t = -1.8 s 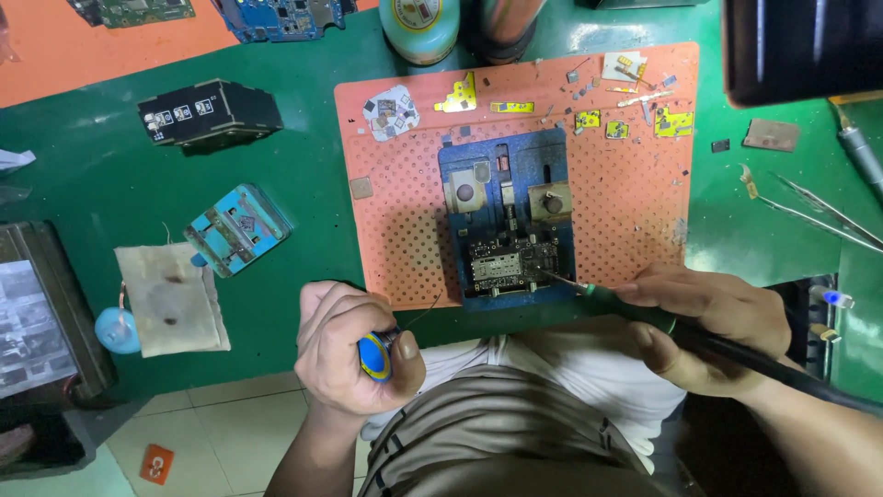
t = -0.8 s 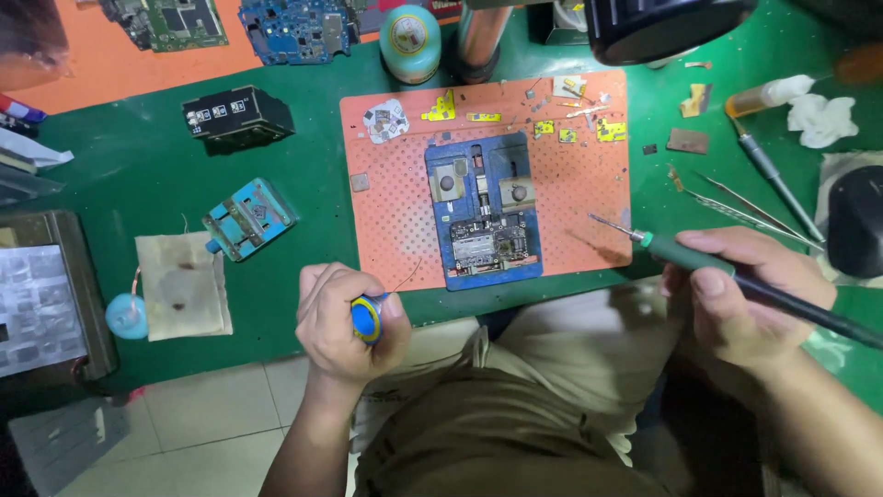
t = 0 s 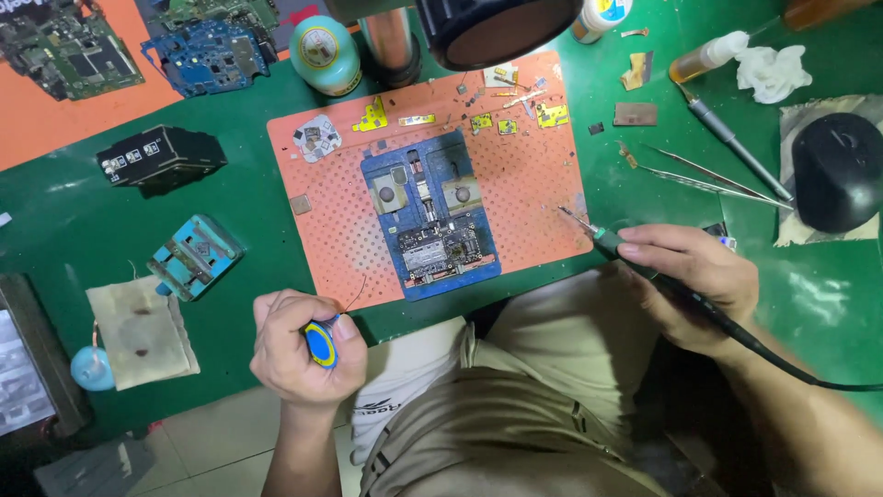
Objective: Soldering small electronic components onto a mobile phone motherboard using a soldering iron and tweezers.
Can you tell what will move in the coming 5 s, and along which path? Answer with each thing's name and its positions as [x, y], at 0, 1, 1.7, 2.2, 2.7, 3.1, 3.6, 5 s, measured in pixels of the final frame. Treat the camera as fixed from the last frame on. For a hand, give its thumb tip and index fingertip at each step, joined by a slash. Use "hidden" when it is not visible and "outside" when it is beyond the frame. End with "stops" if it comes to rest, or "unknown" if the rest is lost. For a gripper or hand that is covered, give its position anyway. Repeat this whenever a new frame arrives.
green-handled soldering iron: [635, 258] [635, 256] [646, 248] [673, 253] [688, 244] [684, 239] [689, 256] outside
blue and yellow solder wire spool: [322, 342] [321, 344] [321, 343] [326, 340] [325, 343] [325, 306] [233, 321] [238, 320]
left hand: [341, 316]/[327, 315] [350, 314]/[332, 313] [350, 314]/[334, 314] [341, 323]/[325, 319] [332, 319]/[318, 319] [340, 297]/[298, 290] [251, 331]/[201, 312] [622, 211]/[637, 215]
right hand: [625, 272]/[625, 252] [631, 267]/[625, 249] [638, 255]/[636, 231] [675, 265]/[671, 229] [688, 257]/[692, 225] [682, 256]/[691, 223] [690, 274]/[694, 236] outside

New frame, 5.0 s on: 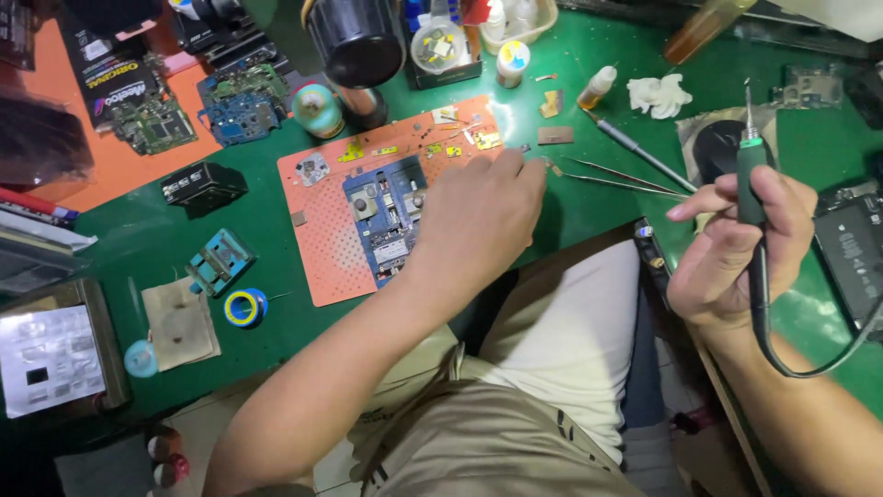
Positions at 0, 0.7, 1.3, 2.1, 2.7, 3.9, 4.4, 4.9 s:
green-handled soldering iron: [751, 186] [739, 161] [670, 169] [623, 240] [603, 214] [629, 210] [620, 217] [617, 221]
metal tweezers: [628, 181] [628, 181] [628, 181] [544, 275] [464, 312] [477, 298] [474, 306] [471, 313]
short strip of copper solder wick: [546, 77] [546, 77] [546, 77] [546, 77] [546, 77] [577, 276] [569, 281] [562, 288]
left hand: [514, 193]/[521, 193] [517, 101]/[534, 108] [522, 228]/[526, 207] [544, 282]/[549, 280] [494, 309]/[482, 281] [496, 306]/[462, 292] [494, 312]/[462, 303] [493, 317]/[463, 308]
right hand: [747, 231]/[764, 178] [707, 211]/[687, 195] [643, 192]/[644, 194] [570, 295]/[601, 291] [577, 248]/[575, 250] [576, 268]/[621, 260] [568, 271]/[611, 266] [567, 273]/[606, 270]

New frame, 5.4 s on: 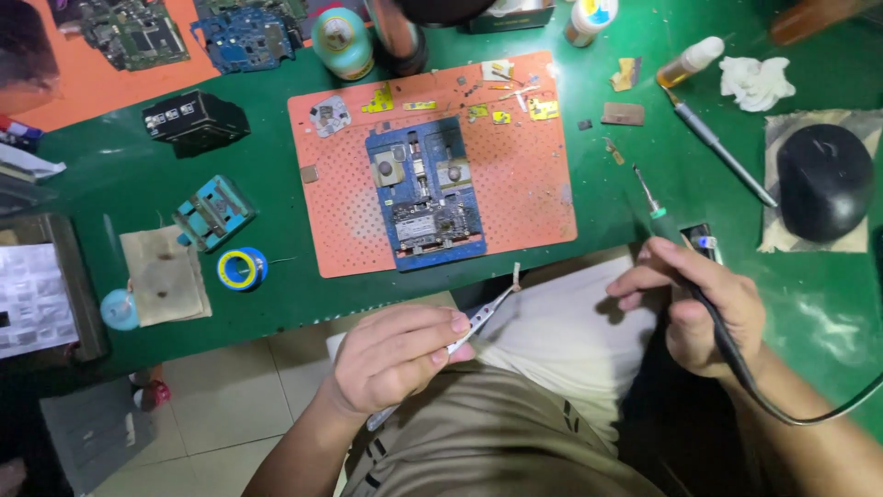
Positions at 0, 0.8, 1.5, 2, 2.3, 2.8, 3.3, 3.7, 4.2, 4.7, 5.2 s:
green-handled soldering iron: [675, 244] [510, 249] [497, 258] [496, 263] [498, 262] [500, 258] [500, 253] [495, 256] stops
metal tweezers: [462, 335] [386, 281] [391, 280] [392, 281] [389, 280] [389, 282] [390, 280] [387, 279] stops
short strip of copper solder wick: [516, 276] [418, 216] [424, 213] [423, 212] [419, 212] stops
left hand: [468, 348]/[440, 355] [406, 294]/[370, 295] [412, 288]/[376, 293] [412, 290]/[376, 291] [411, 290]/[374, 291] [411, 289]/[371, 291] [407, 286]/[378, 284] [403, 283]/[378, 282] [408, 287]/[380, 280] [407, 287]/[381, 280] [405, 288]/[370, 280]
right hand: [686, 309]/[662, 240] [492, 262]/[488, 242] [470, 259]/[467, 233] [472, 262]/[466, 243] [471, 265]/[469, 239] [474, 262]/[469, 240] [476, 263]/[469, 237] [473, 262]/[468, 236] [475, 265]/[467, 239] [473, 262]/[467, 241] [468, 261]/[462, 239]

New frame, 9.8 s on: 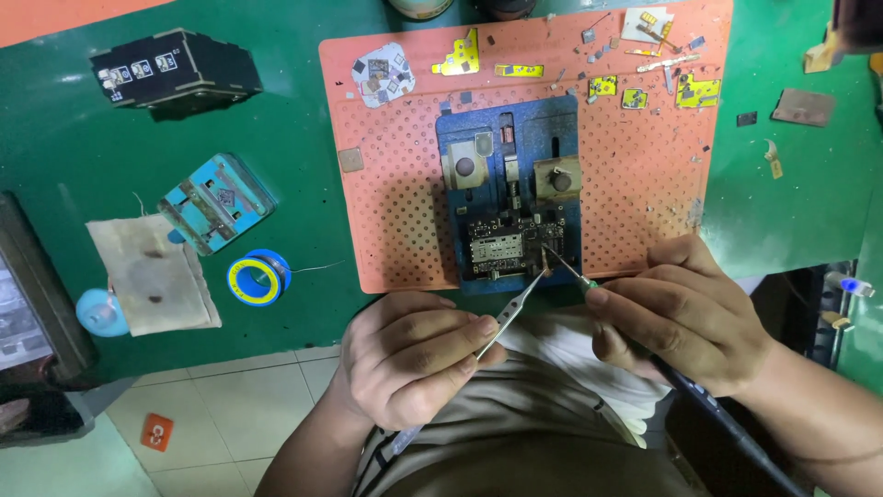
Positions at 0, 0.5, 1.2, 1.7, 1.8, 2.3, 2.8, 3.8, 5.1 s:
green-handled soldering iron: [632, 335] [631, 335] [629, 337] [629, 339] [630, 339] [627, 337] [640, 354] stops
metal tweezers: [480, 352] [479, 353] [479, 354] [478, 356] [478, 355] [475, 356] [474, 376] stops
short strip of copper solder wick: [545, 261] [544, 262] [543, 261] [542, 265] [542, 264] [541, 263] [547, 278] stops
left hand: [501, 349]/[480, 356] [501, 353]/[477, 361] [502, 351]/[475, 361] [498, 354]/[471, 365] [500, 352]/[471, 366] [497, 355]/[467, 370] [501, 366]/[464, 392] stops
right hand: [593, 329]/[593, 297] [594, 333]/[591, 296] [592, 326]/[590, 299] [593, 327]/[592, 302] [593, 332]/[590, 298] [588, 327]/[586, 300] [595, 342]/[593, 314] stops

